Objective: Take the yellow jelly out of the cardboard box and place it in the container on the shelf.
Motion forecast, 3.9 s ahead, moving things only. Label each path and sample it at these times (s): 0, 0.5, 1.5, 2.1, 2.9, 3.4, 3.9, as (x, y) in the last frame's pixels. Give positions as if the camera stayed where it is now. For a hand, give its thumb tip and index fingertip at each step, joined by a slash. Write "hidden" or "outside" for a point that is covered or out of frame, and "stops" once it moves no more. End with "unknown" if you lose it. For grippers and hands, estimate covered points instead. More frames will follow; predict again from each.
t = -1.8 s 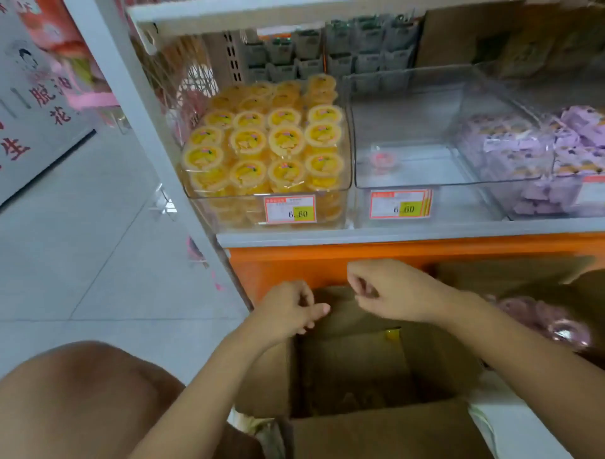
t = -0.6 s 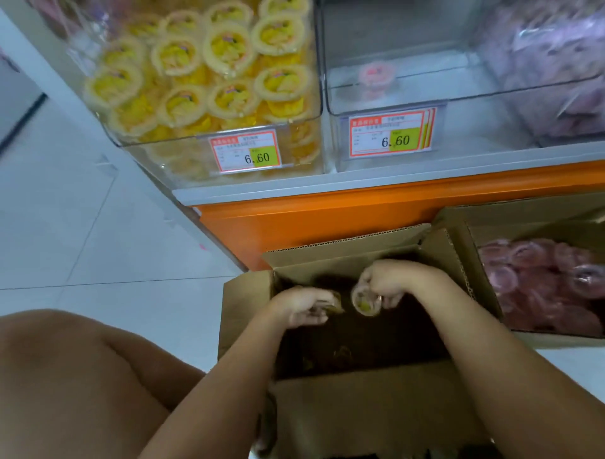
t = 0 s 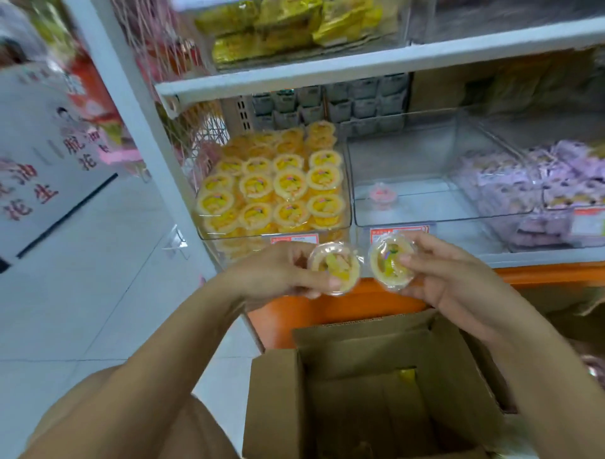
yellow jelly cup: (335, 268) (240, 170) (252, 197) (247, 200) hidden hidden hidden
yellow jelly cup: (393, 260) (326, 186) (296, 182) (297, 186) (279, 205) (288, 198) hidden
left hand: (342, 282)/(344, 275) (250, 178)/(251, 168) (266, 201)/(260, 174) (263, 216)/(255, 178) (293, 214)/(291, 184) (286, 210)/(290, 184) (302, 226)/(293, 211)
right hand: (399, 259)/(378, 243) (330, 180)/(328, 178) (300, 169)/(305, 175) (300, 166)/(305, 178) (297, 201)/(302, 197) (297, 186)/(276, 171) (330, 184)/(313, 174)

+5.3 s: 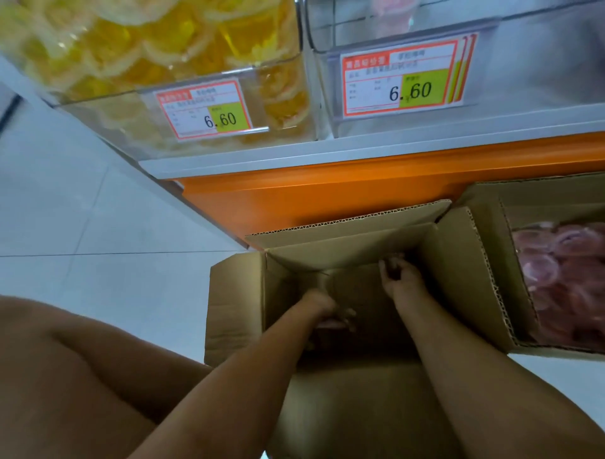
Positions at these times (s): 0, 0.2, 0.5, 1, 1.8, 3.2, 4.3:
yellow jelly cup: (344, 317) (334, 303) (302, 271) (305, 229) (171, 59) (123, 11) outside
yellow jelly cup: (393, 268) (389, 267) (343, 262) (313, 210) outside outside hidden
left hand: (348, 321)/(347, 315) (329, 306)/(328, 294) (294, 289)/(291, 255) (267, 263)/(302, 233) (85, 33)/outside outside outside
right hand: (396, 258)/(402, 255) (395, 260)/(387, 258) (354, 266)/(333, 254) (346, 263)/(310, 82) outside outside outside

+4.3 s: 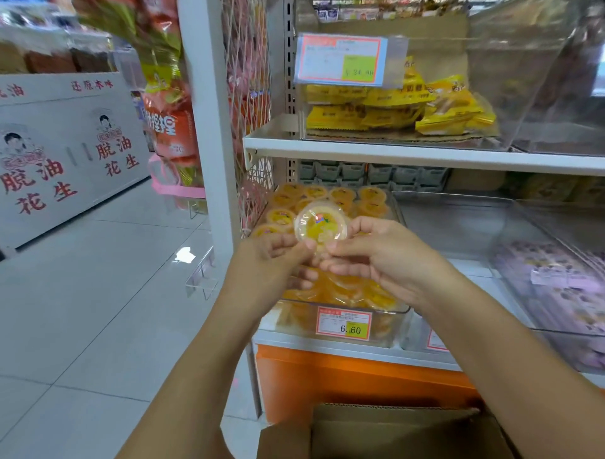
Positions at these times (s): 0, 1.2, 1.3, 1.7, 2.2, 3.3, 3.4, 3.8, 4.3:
yellow jelly cup: (321, 225) (289, 179) stops
yellow jelly cup: hidden hidden hidden hidden hidden (422, 391) (435, 358) (388, 217) (323, 179)
left hand: (315, 239)/(314, 248) (269, 223)/(258, 211) (269, 227)/(259, 213) (351, 375)/(342, 378) outside (421, 353)/(420, 400) (432, 347)/(429, 373) (373, 232)/(377, 243) (298, 232)/(288, 218)
right hand: (325, 245)/(340, 240) (292, 179)/(292, 186) (289, 187)/(296, 192) (396, 432)/(410, 412) outside (438, 399)/(421, 365) (450, 365)/(435, 331) (405, 225)/(407, 227) (333, 179)/(335, 177)

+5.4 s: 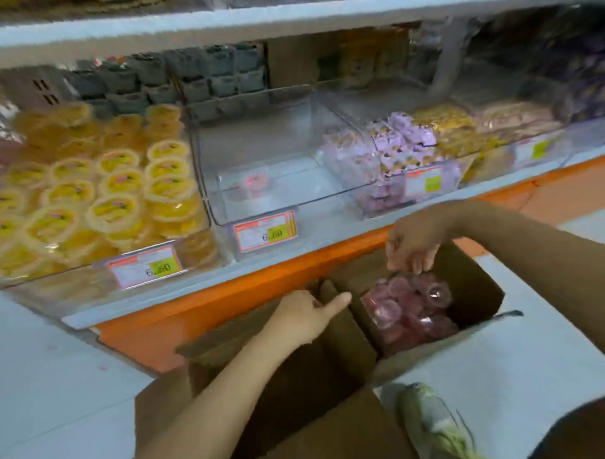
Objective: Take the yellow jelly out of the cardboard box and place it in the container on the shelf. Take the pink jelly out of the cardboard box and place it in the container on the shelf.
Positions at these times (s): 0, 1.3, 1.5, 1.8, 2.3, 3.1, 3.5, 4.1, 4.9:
open brown cardboard box: (284, 388) outside outside stops
cardboard box of pink jelly: (416, 308) (310, 344) (303, 346) (295, 353) stops
pink jelly cup: (255, 183) (255, 183) (255, 183) (255, 183) (255, 183) (255, 183) (255, 183) (269, 173) (284, 162)
pink jelly cup: hidden hidden hidden hidden (298, 326) (256, 213) (240, 167) (228, 167) (227, 168)
pink jelly cup: hidden hidden hidden hidden (327, 316) (285, 201) (270, 160) (256, 160) (255, 161)
left hand: (352, 296)/(324, 314) (217, 379)/(220, 382) (214, 339)/(210, 354) (283, 359)/(287, 368) (296, 332)/(295, 341) unknown
right hand: (389, 272)/(395, 268) (309, 361)/(299, 358) (328, 340)/(318, 339) (322, 328)/(298, 324) (346, 310)/(330, 310) unknown

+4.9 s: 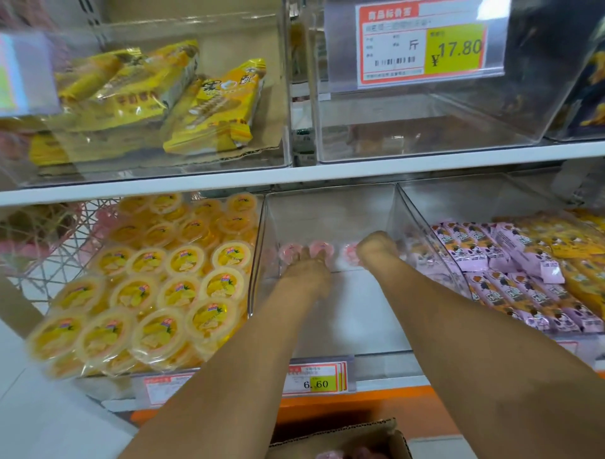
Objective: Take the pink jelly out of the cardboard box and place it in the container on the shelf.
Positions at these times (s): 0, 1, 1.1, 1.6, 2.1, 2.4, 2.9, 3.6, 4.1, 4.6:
pink jelly cup: hidden hidden hidden hidden (348, 427) (332, 297) (327, 291) (333, 302) (304, 275) (293, 270)
pink jelly cup: hidden hidden hidden outside (413, 410) (386, 281) (361, 287) (364, 290) (336, 272) (322, 269)
left hand: (313, 280)/(320, 242) outside outside outside outside/(359, 399) (351, 329)/(332, 302) (316, 295)/(326, 293) (326, 309)/(330, 316) (310, 286)/(321, 289) (297, 287)/(307, 289)
right hand: (361, 250)/(363, 250) outside outside outside (424, 406)/(425, 385) (406, 260)/(388, 261) (381, 275)/(380, 269) (374, 286)/(381, 288) (346, 276)/(348, 271) (334, 270)/(336, 264)

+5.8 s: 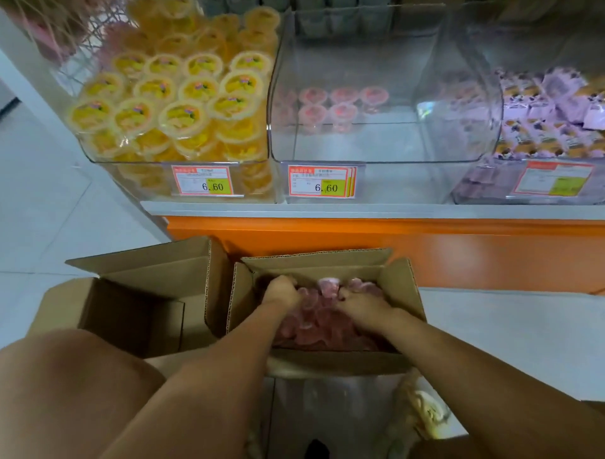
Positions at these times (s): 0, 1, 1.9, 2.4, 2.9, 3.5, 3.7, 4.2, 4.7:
pink jelly cup: hidden (375, 135) (348, 121) (353, 147) (378, 125) (381, 118) (383, 114) (379, 110) (386, 97)
pink jelly cup: hidden (436, 44) (388, 132) (386, 135) (405, 100) (405, 88) (404, 88) (403, 77) (416, 73)
left hand: (304, 289)/(295, 293) (362, 134)/(388, 129) (354, 110)/(339, 129) (349, 149)/(345, 154) (372, 144)/(377, 144) (378, 135)/(389, 139) (382, 136)/(395, 136) (377, 128)/(389, 131) (357, 231)/(343, 232)
right hand: (335, 307)/(324, 297) (443, 73)/(416, 42) (383, 132)/(398, 132) (385, 156)/(391, 129) (404, 111)/(413, 96) (419, 91)/(415, 87) (409, 99)/(409, 88) (394, 104)/(411, 93) (376, 281)/(385, 272)

